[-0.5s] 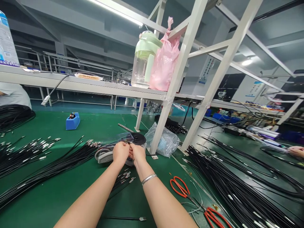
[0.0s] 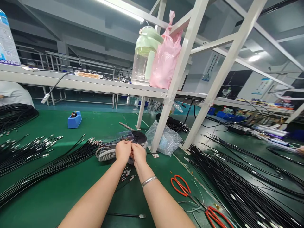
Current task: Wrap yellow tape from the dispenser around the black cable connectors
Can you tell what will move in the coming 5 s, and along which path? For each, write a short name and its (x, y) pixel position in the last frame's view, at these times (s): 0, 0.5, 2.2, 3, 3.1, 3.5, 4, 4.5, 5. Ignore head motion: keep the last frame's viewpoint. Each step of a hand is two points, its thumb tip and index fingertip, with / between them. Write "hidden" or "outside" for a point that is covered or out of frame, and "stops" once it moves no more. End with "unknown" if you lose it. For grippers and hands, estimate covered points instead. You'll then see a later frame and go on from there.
black cable with metal connector: (135, 216) (135, 216) (135, 216) (141, 224) outside outside outside outside outside
piece of yellow tape: hidden hidden (138, 136) outside outside outside outside outside outside
right hand: (131, 141)/(130, 141) (131, 140)/(131, 140) (136, 133)/(136, 130) outside outside outside outside outside outside

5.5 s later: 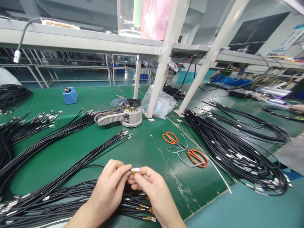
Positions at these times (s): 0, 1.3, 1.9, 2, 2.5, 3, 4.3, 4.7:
black cable with metal connector: (133, 170) (132, 168) (132, 168) (132, 168) (131, 172) (130, 176) (147, 176) (149, 175)
black cable with metal connector: hidden (130, 153) (130, 153) (130, 153) (130, 153) (130, 153) (130, 153) (139, 151)
piece of yellow tape: (134, 172) (132, 169) (132, 169) (132, 168) (132, 171) (130, 177) (150, 174) (151, 173)
left hand: (126, 172)/(132, 166) (130, 168)/(129, 176) (130, 169)/(129, 177) (131, 169)/(129, 178) (133, 170)/(129, 184) (131, 176)/(127, 189) (144, 181)/(145, 192) (132, 150)/(134, 149)
right hand: (134, 172)/(133, 174) (132, 172)/(132, 178) (132, 171)/(132, 178) (132, 171)/(132, 178) (132, 173)/(133, 180) (129, 175)/(131, 181) (149, 182)/(151, 188) (155, 161)/(155, 167)

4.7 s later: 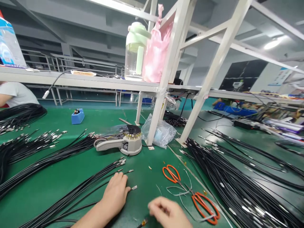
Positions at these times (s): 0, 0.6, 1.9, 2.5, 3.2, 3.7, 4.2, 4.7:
black cable with metal connector: (132, 189) (134, 190) (128, 200) (128, 201) (130, 200) (129, 202) (131, 204) (133, 203)
piece of yellow tape: hidden (141, 136) (131, 205) (131, 204) (129, 200) stops
left hand: (126, 185)/(128, 184) (130, 190)/(134, 195) (122, 206)/(132, 208) (120, 206)/(133, 204) (126, 203)/(128, 203) (124, 204)/(129, 203) (129, 201)/(126, 211) (131, 200)/(127, 213)
right hand: (149, 205)/(150, 214) (142, 131)/(141, 132) (132, 205)/(127, 205) (130, 203)/(126, 206) (131, 201)/(126, 206) (134, 202)/(133, 206) (133, 204)/(130, 211) (132, 201)/(130, 209)

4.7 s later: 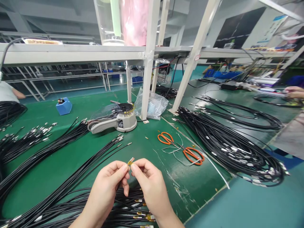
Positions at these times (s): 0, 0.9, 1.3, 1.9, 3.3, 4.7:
black cable with metal connector: (130, 163) (130, 162) (132, 162) (132, 163) (147, 179) (151, 179)
piece of yellow tape: (130, 163) (130, 163) (132, 163) (132, 163) (147, 178) (152, 179)
left hand: (130, 163)/(129, 173) (130, 161)/(128, 173) (132, 162)/(130, 174) (132, 163)/(131, 177) (143, 188)/(149, 187) (149, 180)/(155, 186)
right hand: (132, 163)/(131, 170) (131, 166)/(132, 173) (133, 165)/(134, 173) (133, 164)/(134, 171) (160, 188)/(157, 182) (155, 175)/(153, 173)

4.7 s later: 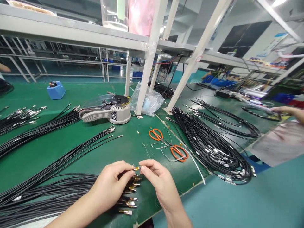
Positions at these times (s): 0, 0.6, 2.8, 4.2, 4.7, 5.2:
black cable with metal connector: (115, 139) (115, 139) (114, 136) (123, 152) stops
left hand: (134, 170)/(139, 175) (137, 169)/(134, 180) (111, 138)/(116, 136) (114, 158)/(125, 156) (112, 158)/(124, 154) (113, 157)/(123, 148)

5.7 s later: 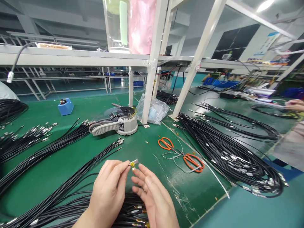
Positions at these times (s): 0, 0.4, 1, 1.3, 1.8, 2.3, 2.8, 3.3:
black cable with metal connector: (132, 163) (133, 165) (133, 165) (132, 167) (132, 167) (133, 167) (134, 171) (140, 178)
piece of yellow tape: (133, 165) (134, 167) (134, 166) (132, 167) (132, 168) (133, 168) (134, 172) (140, 178)
left hand: (126, 170)/(131, 165) (127, 170)/(131, 168) (127, 170)/(132, 169) (130, 169)/(131, 176) (133, 167)/(130, 180) (134, 168)/(130, 181) (134, 172)/(130, 187) (142, 177)/(136, 187)
right hand: (146, 175)/(139, 167) (136, 169)/(134, 175) (133, 167)/(133, 173) (135, 170)/(134, 176) (135, 170)/(134, 178) (135, 169)/(134, 177) (135, 172)/(137, 178) (144, 174)/(140, 173)

